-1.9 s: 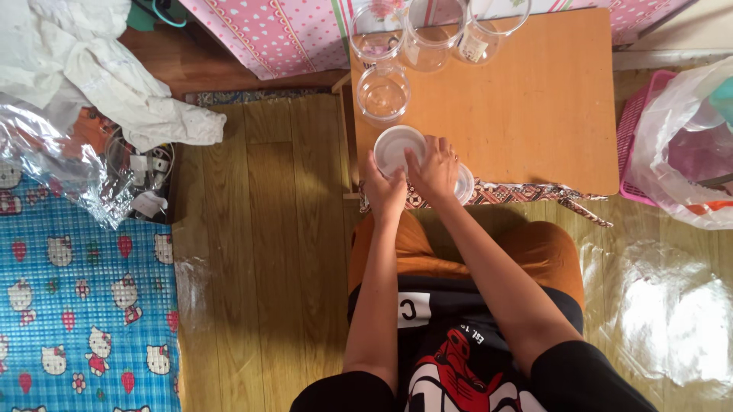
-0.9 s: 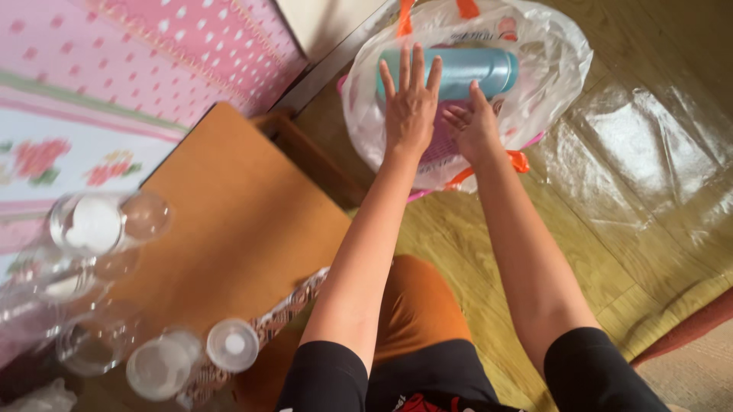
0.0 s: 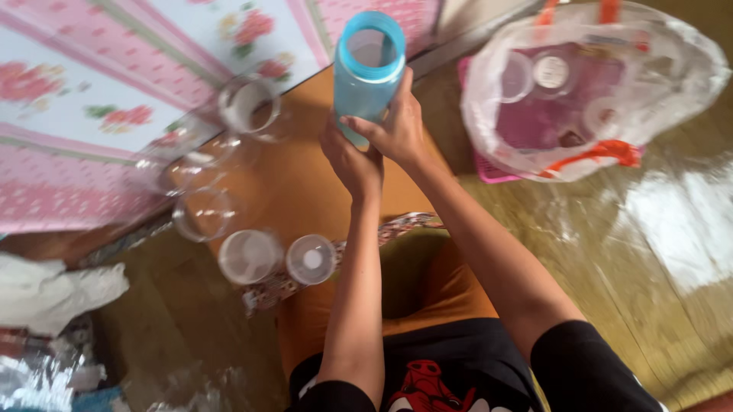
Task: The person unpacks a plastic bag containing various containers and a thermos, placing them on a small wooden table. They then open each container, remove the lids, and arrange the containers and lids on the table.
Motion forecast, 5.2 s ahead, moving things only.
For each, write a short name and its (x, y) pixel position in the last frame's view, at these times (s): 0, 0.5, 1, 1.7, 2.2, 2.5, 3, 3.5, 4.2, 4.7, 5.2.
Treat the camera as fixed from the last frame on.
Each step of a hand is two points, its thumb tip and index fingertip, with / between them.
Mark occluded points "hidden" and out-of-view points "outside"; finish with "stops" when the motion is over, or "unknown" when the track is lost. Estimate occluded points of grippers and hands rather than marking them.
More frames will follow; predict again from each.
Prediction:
blue plastic bottle: (369, 76) (299, 60) (272, 68) (272, 68) (272, 68) (272, 68) (272, 68) (272, 68) (329, 55) (338, 51) (316, 56)
tall clear plastic jar: (518, 87) (518, 87) (518, 87) (555, 92) (358, 171) (237, 236) (129, 296) (200, 207) (304, 108) (287, 91) (280, 95)
frosted plastic lid: (512, 76) (512, 76) (512, 76) (599, 66) (363, 126) (278, 169) (247, 262) (244, 280) stops
left hand: (378, 129)/(337, 109) (341, 113)/(309, 105) (490, 121)/(506, 105) (544, 140)/(516, 68) (396, 191)/(324, 151) (277, 271)/(218, 229) (187, 305)/(94, 308) (250, 231)/(161, 222) (335, 135)/(267, 114) (316, 118)/(265, 124) (356, 139)/(324, 137)
right hand: (344, 120)/(391, 63) (292, 106)/(330, 39) (520, 103)/(532, 75) (568, 96)/(637, 44) (340, 156)/(358, 98) (268, 191)/(242, 140) (239, 303)/(244, 241) (273, 164)/(284, 123) (329, 40)/outside (329, 115)/(362, 65) (361, 101)/(376, 68)

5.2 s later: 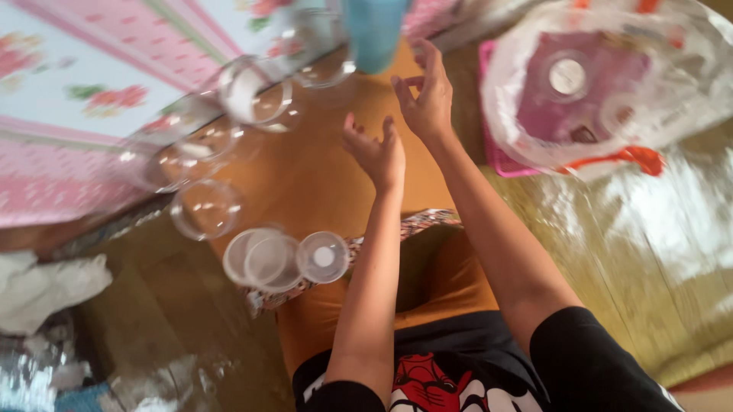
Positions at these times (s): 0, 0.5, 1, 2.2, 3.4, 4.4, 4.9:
frosted plastic lid: (273, 261) (273, 261) (273, 261) (273, 261) (273, 261) (243, 247) (215, 271)
stack of translucent lids: (246, 256) (246, 256) (246, 256) (246, 256) (246, 256) (240, 253) (214, 275)
clear plastic jar: (566, 82) (566, 82) (565, 93) (240, 212) (231, 193) stops
clear lid with white sticker: (567, 77) (567, 77) (598, 79) (325, 177) (272, 277) (287, 261) (264, 256)
left hand: (389, 121)/(354, 116) (535, 150)/(534, 141) (533, 162)/(516, 83) (268, 239)/(186, 211) (245, 276)/(215, 276) (241, 257)/(216, 262) (236, 263)/(197, 272)
right hand: (398, 81)/(420, 45) (552, 110)/(593, 57) (572, 105)/(632, 43) (327, 173)/(308, 141) (273, 304)/(290, 256) (289, 282)/(305, 239) (279, 281)/(304, 222)

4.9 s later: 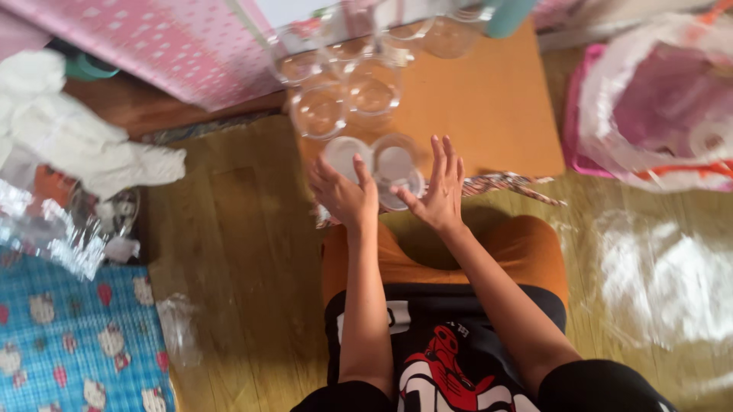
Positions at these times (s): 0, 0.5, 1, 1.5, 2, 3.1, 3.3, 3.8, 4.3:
clear plastic jar: (373, 85) (373, 85) (373, 85) (373, 85) (373, 85) (373, 85) (373, 85) (373, 85) (337, 86)
clear jar with metal rim: hidden outside outside outside outside (416, 125) (428, 111) (421, 79) (410, 75)
clear lid with red-printed sticker: (718, 144) (718, 144) (727, 200) outside (704, 129) (443, 160) (441, 161) (427, 167) (427, 167)
left hand: (357, 159)/(320, 156) (669, 139)/(661, 126) (719, 174)/(703, 169) outside (715, 178)/outside (444, 148)/(381, 101) (451, 135)/(398, 93) (434, 116)/(382, 90) (349, 157)/(344, 141)
right hand: (390, 187)/(437, 135) (660, 139)/(701, 125) (723, 189)/outside outside (721, 157)/outside (468, 152)/(456, 156) (462, 163)/(461, 152) (463, 157)/(468, 141) (347, 109)/(347, 88)

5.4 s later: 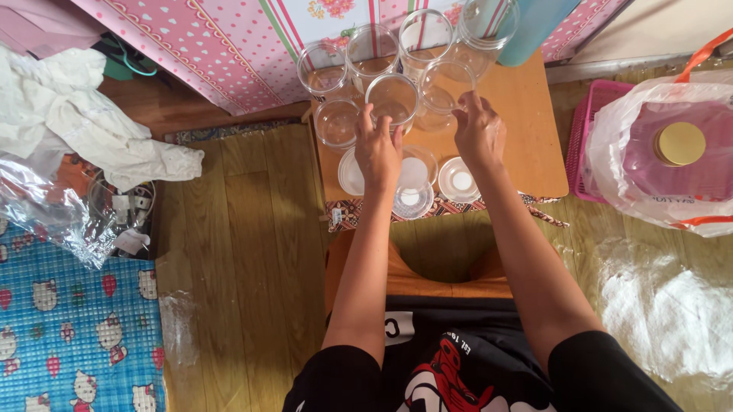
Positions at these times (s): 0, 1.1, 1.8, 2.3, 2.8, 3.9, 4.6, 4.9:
clear plastic jar: (444, 94) (471, 94) stops
clear jar with metal rim: (392, 104) (378, 112) stops
clear screw-top jar: (667, 150) (667, 150) (679, 167) (598, 166) (381, 179) (392, 164) (440, 123) (432, 113)
gold lid: (680, 143) (680, 143) (711, 160) (631, 140) (437, 142) (450, 191) stops
white plastic bag with orange handles: (662, 154) (662, 154) (691, 200) (656, 155) stops
left hand: (401, 127)/(389, 120) (550, 142)/(550, 121) (636, 201)/(645, 182) (644, 185)/(650, 112) (402, 213)/(357, 159) (419, 190)/(363, 148) (461, 147)/(411, 106) (449, 137)/(403, 98)
right hand: (457, 112)/(463, 102) (565, 118)/(584, 98) (703, 147)/outside (634, 155)/(684, 112) (460, 141)/(425, 116) (432, 132)/(444, 107) (482, 139)/(491, 122) (445, 150)/(468, 113)

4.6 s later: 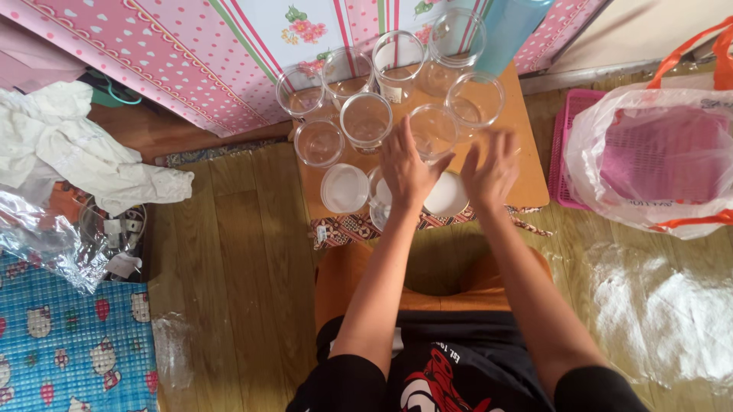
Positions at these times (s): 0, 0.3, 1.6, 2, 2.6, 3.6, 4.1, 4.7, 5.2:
clear screw-top jar: (432, 132) (424, 122) (420, 116) stops
left hand: (452, 154)/(402, 115) (440, 144)/(395, 107) (428, 215)/(426, 195) (397, 200)/(389, 182) (350, 201)/(335, 194) (332, 193)/(310, 178) (330, 191)/(314, 168) (326, 183)/(324, 180) (329, 180)/(323, 172)
right hand: (472, 145)/(481, 128) (438, 157)/(458, 121) (419, 152)/(440, 108) (419, 166)/(435, 129) (358, 205)/(360, 172) (382, 196)/(387, 169) (343, 188)/(339, 161) (363, 180)/(368, 166) (378, 158)/(335, 169)

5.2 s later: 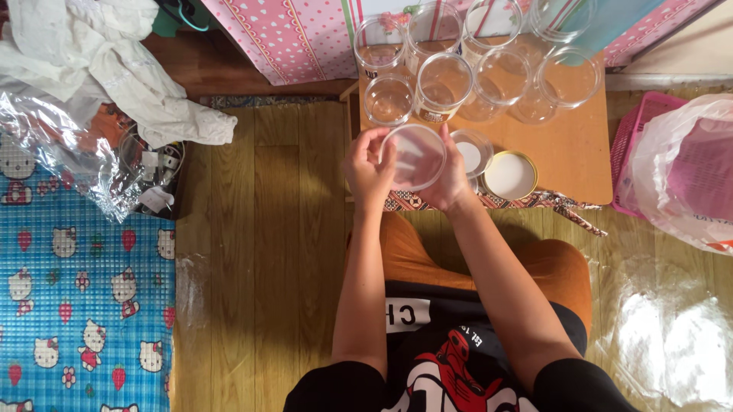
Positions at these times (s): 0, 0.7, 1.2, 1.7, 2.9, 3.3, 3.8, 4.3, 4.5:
frosted plastic lid: (412, 157) (419, 152) (415, 144) (439, 162) stops
white plastic bag with orange handles: (683, 172) (683, 172) (683, 172) outside outside stops
pink plastic basket: (671, 160) (671, 160) (671, 160) (671, 160) (715, 157) (680, 168) (717, 176) (653, 164) (662, 159)
left hand: (391, 137)/(387, 128) (402, 147)/(402, 130) (404, 142)/(396, 129) (648, 203)/(650, 184) (664, 158)/(693, 133) (656, 197)/(627, 160) (681, 193)/(654, 166) (621, 212)/(589, 177) (654, 212)/(627, 173)
right hand: (449, 121)/(396, 127) (453, 125)/(408, 133) (474, 153)/(484, 136) (698, 236)/(729, 234) (726, 217)/outside outside outside (670, 214)/(664, 215) (690, 214)/(698, 230)

